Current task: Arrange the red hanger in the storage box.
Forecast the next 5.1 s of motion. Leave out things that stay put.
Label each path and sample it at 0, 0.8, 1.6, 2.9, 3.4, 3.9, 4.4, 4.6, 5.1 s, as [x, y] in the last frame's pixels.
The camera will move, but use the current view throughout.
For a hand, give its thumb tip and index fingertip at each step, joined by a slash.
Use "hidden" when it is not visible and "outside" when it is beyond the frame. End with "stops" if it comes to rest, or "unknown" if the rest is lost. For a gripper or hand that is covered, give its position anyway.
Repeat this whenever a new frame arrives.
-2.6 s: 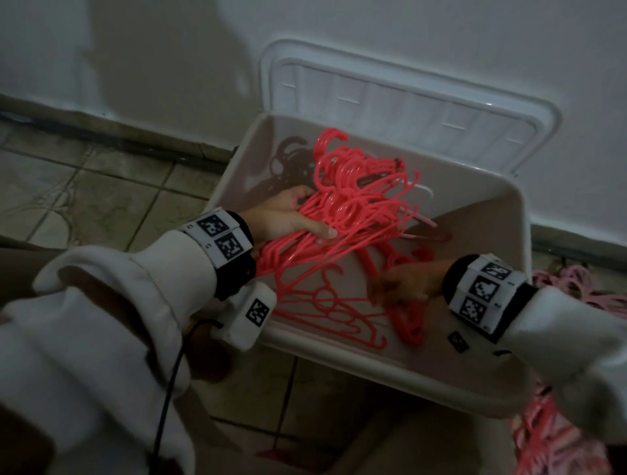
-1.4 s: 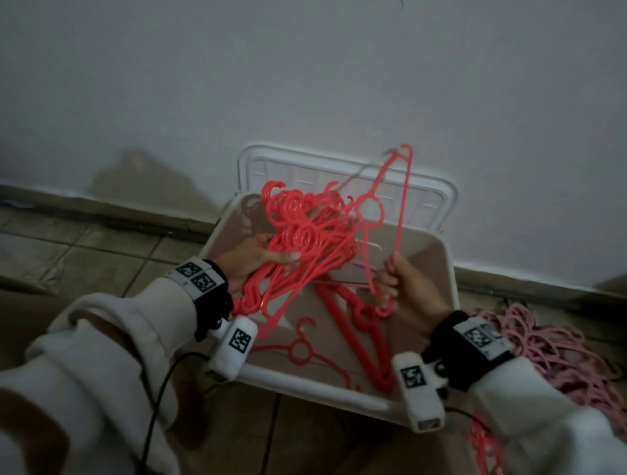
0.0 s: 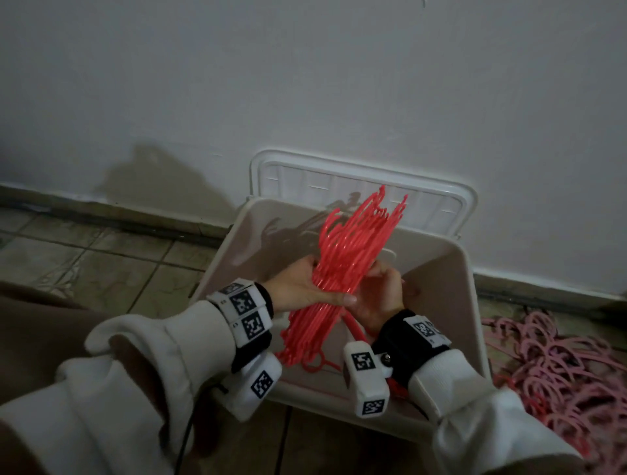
stack of red hangers: [338, 269] [337, 284] [341, 280] [346, 285] [343, 279] [317, 264] [323, 249] [324, 248] [313, 242]
red hanger: [364, 255] [381, 284] [368, 281] hidden hidden hidden hidden hidden hidden
left hand: [353, 298]/[354, 279] [346, 274]/[342, 294] [362, 282]/[370, 303] [366, 297]/[373, 307] [355, 298]/[367, 301] [322, 279]/[326, 285] [321, 273]/[306, 232] [322, 267]/[310, 238] [300, 260]/[296, 238]
right hand: [361, 273]/[337, 251] [359, 261]/[331, 257] [375, 247]/[353, 254] [356, 256]/[334, 265] [350, 251]/[331, 262] [340, 255]/[326, 255] [333, 244]/[325, 242] [335, 243]/[326, 239] [318, 260]/[315, 248]

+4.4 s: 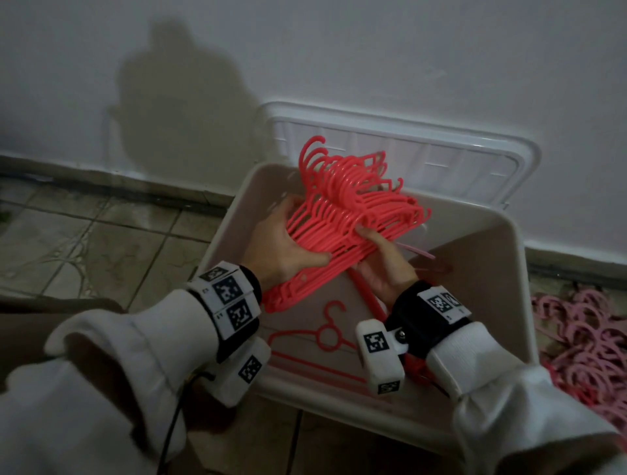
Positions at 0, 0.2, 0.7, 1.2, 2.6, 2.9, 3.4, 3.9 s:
stack of red hangers: [338, 227] [340, 226] [327, 219] [326, 217] [336, 246] [346, 256] [349, 253] [366, 282]
red hanger: [326, 348] [326, 348] [326, 348] [326, 348] [357, 269] [367, 270] hidden hidden
left hand: [336, 257]/[318, 207] [336, 253]/[323, 214] [312, 240]/[306, 214] [307, 244]/[304, 222] [351, 264]/[346, 235] [351, 280]/[349, 250] [334, 276]/[338, 253] [337, 313]/[353, 282]
right hand: [351, 222]/[342, 215] [353, 221]/[343, 212] [332, 241]/[329, 223] [333, 308]/[326, 289] [358, 178]/[354, 192] [352, 179]/[347, 187] [388, 270]/[382, 185] [415, 306]/[408, 281]

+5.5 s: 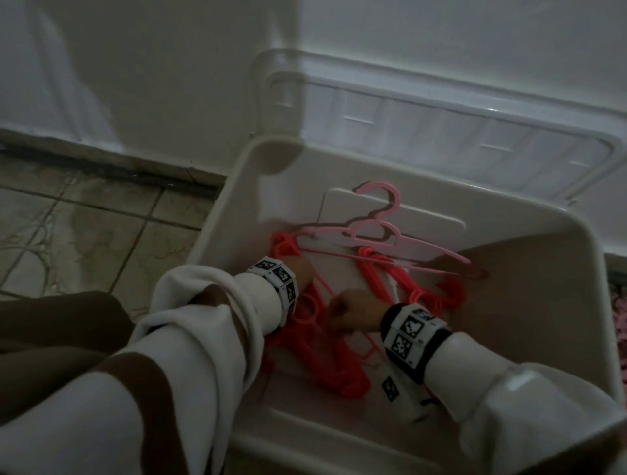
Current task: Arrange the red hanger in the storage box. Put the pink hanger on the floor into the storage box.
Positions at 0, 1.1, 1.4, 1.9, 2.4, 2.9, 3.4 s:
stack of red hangers: [312, 328] [309, 337] [322, 336] stops
left hand: [291, 297]/[287, 290] [303, 296]/[312, 290] [310, 286]/[327, 275] [382, 269]/[391, 256] outside outside outside
right hand: [330, 328]/[329, 328] [328, 334]/[328, 306] [331, 325]/[339, 315] [434, 303]/[413, 279] outside outside outside

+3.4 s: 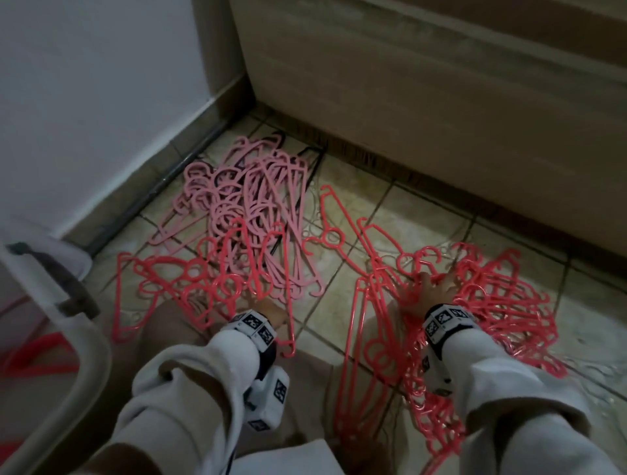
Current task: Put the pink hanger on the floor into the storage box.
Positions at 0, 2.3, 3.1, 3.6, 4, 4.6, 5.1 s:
tangled bunch of red hangers: [191, 282] [189, 256] [172, 238] [252, 224] [302, 262] [310, 269] [318, 273]
right hand: [397, 295]/[420, 273] [227, 259]/[224, 240] [209, 260]/[208, 252] [276, 204]/[273, 200] [336, 259]/[346, 232] [321, 277]/[339, 258] [343, 284]/[343, 280]

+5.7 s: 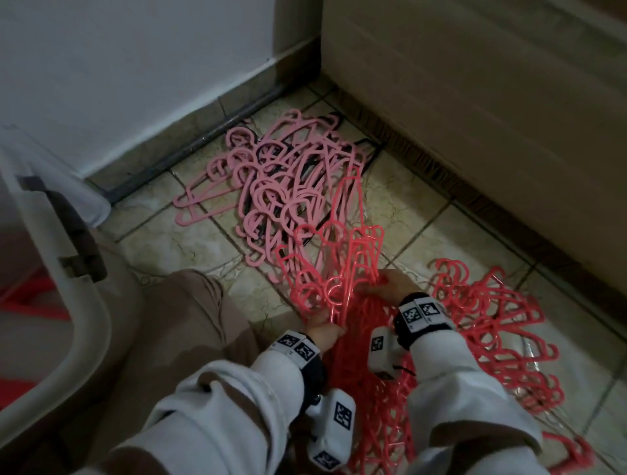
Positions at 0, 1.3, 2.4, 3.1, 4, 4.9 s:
tangled bunch of red hangers: [343, 284] [531, 87] hidden outside outside outside
left hand: [342, 329]/[340, 314] [461, 127]/[444, 103] unknown
right hand: [355, 289]/[363, 285] outside/[626, 43] unknown

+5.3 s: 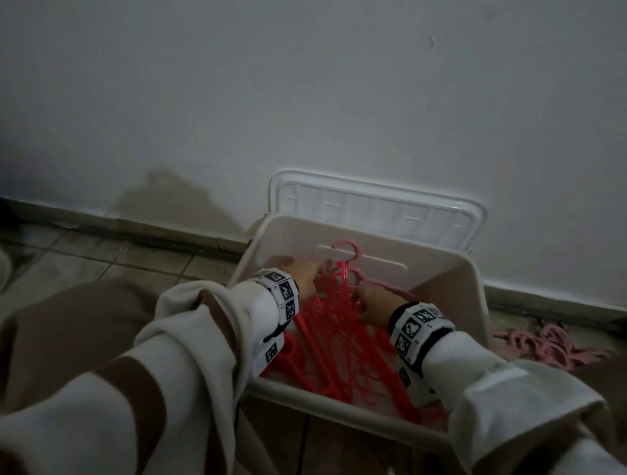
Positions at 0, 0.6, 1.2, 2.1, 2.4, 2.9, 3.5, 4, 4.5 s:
red hanger: hidden hidden [331, 271] [357, 243] [349, 256] [314, 268] [302, 236] [299, 220] [306, 233]
red hanger: hidden hidden hidden hidden hidden [374, 292] [357, 282] [367, 255] [412, 281]
left hand: [318, 287]/[324, 278] [304, 298]/[306, 302] [335, 247]/[341, 245] [361, 226]/[354, 230] [346, 235]/[346, 246] [307, 249]/[302, 259] [291, 221]/[289, 224] [288, 212]/[285, 210] [298, 219]/[294, 230]
right hand: [353, 314]/[350, 301] [360, 315]/[368, 293] [342, 274]/[344, 278] [377, 231]/[376, 248] [370, 254]/[372, 256] [380, 300]/[388, 288] [379, 265]/[382, 267] [402, 218]/[401, 223] [416, 227]/[411, 230]

